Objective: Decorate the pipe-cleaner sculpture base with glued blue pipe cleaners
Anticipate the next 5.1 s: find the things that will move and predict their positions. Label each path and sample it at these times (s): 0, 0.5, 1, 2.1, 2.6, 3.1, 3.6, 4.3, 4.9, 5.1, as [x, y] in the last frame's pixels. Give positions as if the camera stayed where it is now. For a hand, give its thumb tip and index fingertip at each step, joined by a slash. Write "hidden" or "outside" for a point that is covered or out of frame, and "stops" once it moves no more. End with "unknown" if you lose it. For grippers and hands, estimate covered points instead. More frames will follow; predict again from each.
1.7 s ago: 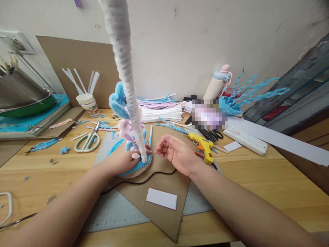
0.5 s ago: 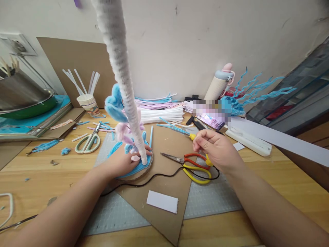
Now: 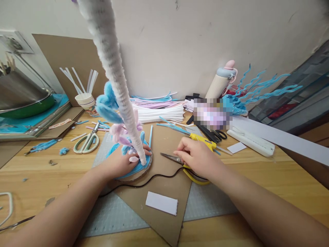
pipe-cleaner sculpture with white pole and round blue base: [129, 120] [129, 121] [126, 121] [128, 121] [129, 121] [132, 122] [132, 122] [134, 123] stops
small white rectangular card: [161, 203] [156, 203] [156, 161] [166, 150] [171, 152] stops
right hand: [175, 152]/[180, 155] [161, 214]/[160, 202] [165, 162]/[156, 161] [174, 149]/[167, 151] [168, 178]/[156, 176] [168, 173]/[161, 179] [157, 177]/[148, 172] [156, 181]/[145, 169] [158, 177]/[146, 172] [157, 177]/[145, 171]

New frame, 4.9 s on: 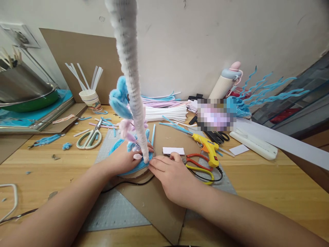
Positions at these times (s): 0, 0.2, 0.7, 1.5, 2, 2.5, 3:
right hand: [160, 175]/[148, 170] [159, 175]/[148, 168] [159, 175]/[147, 168] [163, 175]/[147, 168] [161, 174]/[146, 166] [163, 176]/[146, 168] [203, 148]/[216, 158]

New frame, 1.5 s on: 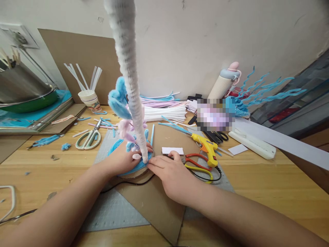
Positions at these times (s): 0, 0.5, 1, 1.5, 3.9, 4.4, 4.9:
pipe-cleaner sculpture with white pole and round blue base: [137, 121] [137, 121] [137, 120] [142, 120] [153, 120] stops
yellow hot glue gun: [208, 147] [208, 147] [208, 147] [208, 148] hidden [164, 178] [160, 186]
right hand: [162, 174]/[146, 168] [161, 174]/[145, 166] [162, 176]/[145, 168] [202, 148]/[215, 157] unknown

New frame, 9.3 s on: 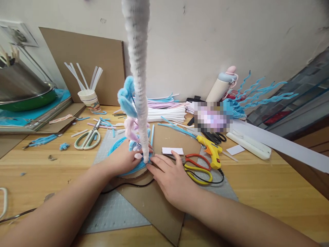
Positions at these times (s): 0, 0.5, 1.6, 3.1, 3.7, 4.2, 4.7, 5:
right hand: [156, 175]/[146, 166] [159, 175]/[146, 166] [159, 181]/[145, 166] stops

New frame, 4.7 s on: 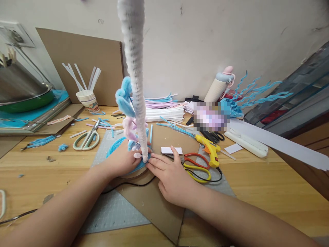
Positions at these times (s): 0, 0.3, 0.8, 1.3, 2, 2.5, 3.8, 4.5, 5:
right hand: [158, 180]/[145, 166] [159, 180]/[145, 166] [158, 180]/[145, 166] [159, 179]/[145, 166] [158, 177]/[145, 165] [159, 175]/[143, 168] [160, 175]/[145, 168] [151, 166]/[151, 171] [180, 139]/[180, 149]

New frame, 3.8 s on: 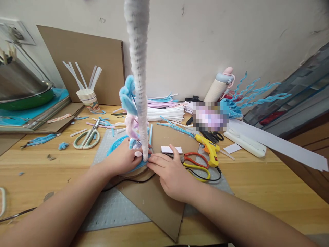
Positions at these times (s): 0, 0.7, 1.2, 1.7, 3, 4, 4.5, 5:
pipe-cleaner sculpture with white pole and round blue base: [143, 120] [145, 122] [144, 121] [132, 121] [120, 118] [121, 119] [122, 120] [127, 122]
yellow hot glue gun: [209, 148] [209, 148] [209, 148] [209, 148] [209, 148] [208, 147] [236, 148] [185, 151]
left hand: [145, 154]/[151, 155] [144, 154]/[151, 154] [143, 154]/[151, 155] [138, 158]/[146, 160] [102, 123]/[101, 116] [144, 170]/[155, 161] [129, 154]/[128, 146] [138, 159]/[142, 154]
right hand: [161, 173]/[145, 167] [151, 164]/[151, 170] [180, 138]/[180, 148] [161, 155]/[155, 154] [168, 159]/[168, 163] [207, 151]/[218, 158] [232, 152]/[235, 159] [184, 168]/[176, 164]

